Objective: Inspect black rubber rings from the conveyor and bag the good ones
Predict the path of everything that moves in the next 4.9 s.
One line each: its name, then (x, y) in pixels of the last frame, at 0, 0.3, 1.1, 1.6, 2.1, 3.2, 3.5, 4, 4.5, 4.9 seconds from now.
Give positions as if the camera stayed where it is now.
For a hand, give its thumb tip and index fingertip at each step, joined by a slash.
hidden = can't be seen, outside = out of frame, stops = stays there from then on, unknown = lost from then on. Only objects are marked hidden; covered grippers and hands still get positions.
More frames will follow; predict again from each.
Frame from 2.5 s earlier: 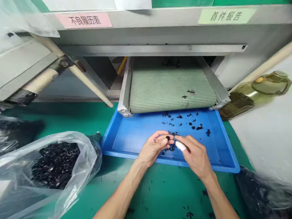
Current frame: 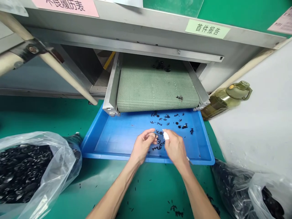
slim white trimming knife: (188, 159) (189, 131) (190, 138) (190, 144) (190, 145) (184, 140) (183, 139) (184, 139) (185, 138) (196, 143)
black rubber ring: (167, 116) (169, 115) (156, 136) (155, 138) (154, 137) (145, 132) hidden hidden hidden hidden
black rubber ring: (158, 116) (158, 116) (158, 116) (158, 116) (158, 116) (155, 126) (154, 129) (155, 132) (156, 133) (150, 131)
black rubber ring: (177, 123) (177, 123) (177, 123) (177, 123) (177, 123) (177, 123) (177, 123) (177, 123) (177, 123) (171, 126)
left hand: (157, 134)/(156, 131) (155, 135)/(154, 134) (157, 135)/(158, 132) (157, 136)/(159, 134) (155, 134)/(158, 133) (147, 129)/(148, 128) (151, 128)/(153, 129) (154, 131)/(156, 130) (155, 132)/(156, 131) (152, 129)/(151, 129)
right hand: (170, 137)/(163, 131) (174, 119)/(169, 115) (166, 137)/(159, 134) (172, 141)/(161, 134) (170, 142)/(160, 137) unknown

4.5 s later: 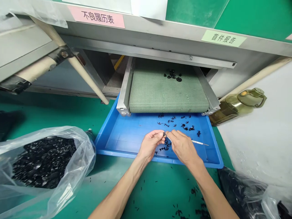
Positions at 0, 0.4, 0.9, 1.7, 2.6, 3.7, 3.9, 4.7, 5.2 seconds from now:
slim white trimming knife: (193, 141) (203, 147) hidden hidden hidden (202, 150) (201, 147) (213, 148) (204, 153)
black rubber ring: (183, 125) (178, 128) (171, 133) (169, 134) (167, 136) (165, 137) (166, 139) (159, 132) hidden
black rubber ring: (186, 128) (186, 128) (186, 128) (186, 128) (186, 128) (186, 128) (186, 128) (189, 126) (170, 135)
left hand: (164, 134)/(164, 132) (160, 130)/(159, 130) (168, 133)/(168, 132) (167, 134)/(167, 133) (168, 137)/(169, 136) (163, 134)/(166, 141) (165, 135)/(166, 142) (159, 130)/(159, 131) (167, 132)/(170, 134)
right hand: (172, 138)/(165, 136) (184, 130)/(179, 126) (178, 135)/(171, 132) (182, 145)/(171, 131) (175, 140)/(165, 135) (179, 144)/(168, 140) (179, 142)/(170, 143) (192, 130)/(186, 126) (180, 138)/(170, 134)

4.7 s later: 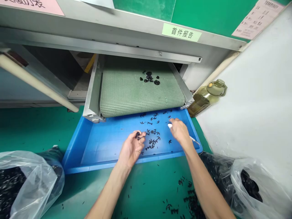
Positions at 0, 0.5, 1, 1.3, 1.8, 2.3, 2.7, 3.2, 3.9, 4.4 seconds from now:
slim white trimming knife: (192, 139) (183, 147) (181, 146) (182, 150) (183, 151) (177, 145) (178, 141) (178, 137) (185, 144) (179, 138)
black rubber ring: (170, 122) (149, 135) (145, 137) (146, 137) (140, 139) (141, 140) (142, 144) (144, 146) (131, 135) hidden
left hand: (139, 133)/(138, 134) (146, 133)/(150, 135) (145, 136)/(149, 136) (146, 135)/(150, 137) (142, 134)/(147, 137) (140, 134)/(146, 142) (141, 136)/(147, 146) (143, 138)/(148, 149) (133, 131)/(135, 132) (135, 130)/(138, 130)
right hand: (172, 126)/(167, 123) (160, 136)/(150, 134) (162, 141)/(151, 136) (161, 142)/(149, 134) (162, 144)/(149, 136) (155, 142)/(149, 143) (157, 142)/(151, 146) (160, 142)/(154, 148) (165, 134)/(158, 132) (159, 134)/(154, 135)

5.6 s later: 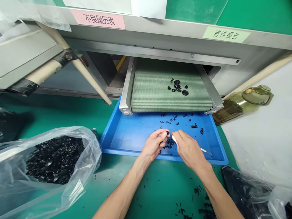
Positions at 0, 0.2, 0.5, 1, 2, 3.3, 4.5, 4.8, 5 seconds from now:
slim white trimming knife: (202, 150) (200, 145) (201, 146) (199, 145) (218, 145) hidden hidden (216, 138) hidden
black rubber ring: (167, 133) (168, 133) (167, 133) (169, 134) (161, 132) hidden hidden hidden hidden
black rubber ring: (193, 127) (193, 127) (193, 127) (193, 127) (195, 124) (167, 133) (163, 128) hidden hidden
handful of black rubber rings: hidden hidden hidden hidden (159, 136) (161, 142) (157, 137) (158, 134) (161, 137)
left hand: (167, 133)/(169, 132) (168, 133)/(170, 133) (168, 133)/(170, 134) (169, 133)/(170, 135) (162, 130)/(162, 129) (168, 134)/(169, 130) (163, 129)/(161, 127) (160, 131)/(160, 126) (163, 129)/(165, 129)
right hand: (179, 139)/(173, 140) (178, 138)/(172, 140) (179, 138)/(173, 139) (178, 139)/(173, 140) (196, 128)/(191, 125) (183, 139)/(174, 129) (182, 134)/(178, 132) (200, 125)/(195, 122) (196, 130)/(187, 125)

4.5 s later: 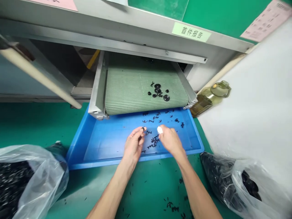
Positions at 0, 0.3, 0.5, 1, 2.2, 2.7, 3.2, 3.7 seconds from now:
slim white trimming knife: hidden (195, 130) hidden hidden (182, 139) hidden hidden hidden
black rubber ring: (177, 120) (178, 119) (174, 122) (152, 134) (150, 135) (149, 135) (141, 148) hidden
handful of black rubber rings: (140, 139) (141, 136) (144, 138) (146, 144) hidden hidden (138, 147) hidden
left hand: (146, 130)/(144, 128) (143, 132)/(142, 127) (146, 130)/(148, 129) (152, 133)/(155, 134) (151, 132)/(154, 133) (150, 132)/(152, 132) (142, 142)/(147, 139) outside
right hand: (165, 132)/(161, 130) (181, 120)/(176, 118) (178, 126)/(170, 122) (161, 136)/(154, 132) (163, 136)/(155, 132) (156, 138)/(153, 137) (164, 145)/(159, 141) (123, 191)/(115, 196)

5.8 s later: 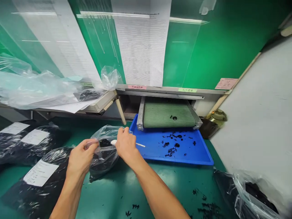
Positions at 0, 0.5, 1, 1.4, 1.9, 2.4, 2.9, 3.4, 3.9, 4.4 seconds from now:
slim white trimming knife: (139, 145) hidden hidden hidden (173, 147) (164, 144) (169, 152) (177, 152) (177, 150) (179, 158)
open clear bag of black rings: (104, 152) (103, 152) (99, 148) stops
black rubber ring: hidden hidden (172, 139) (165, 143) (156, 144) (155, 144) (154, 146) (154, 148) (156, 149) (158, 148)
right hand: (118, 142)/(120, 130) (121, 139)/(119, 138) (174, 142)/(170, 141) (166, 144)/(162, 143) (171, 141)/(169, 139) (166, 136)/(164, 134) (163, 143)/(159, 138) (162, 150)/(156, 150) (164, 150)/(158, 151) (162, 151)/(160, 154)

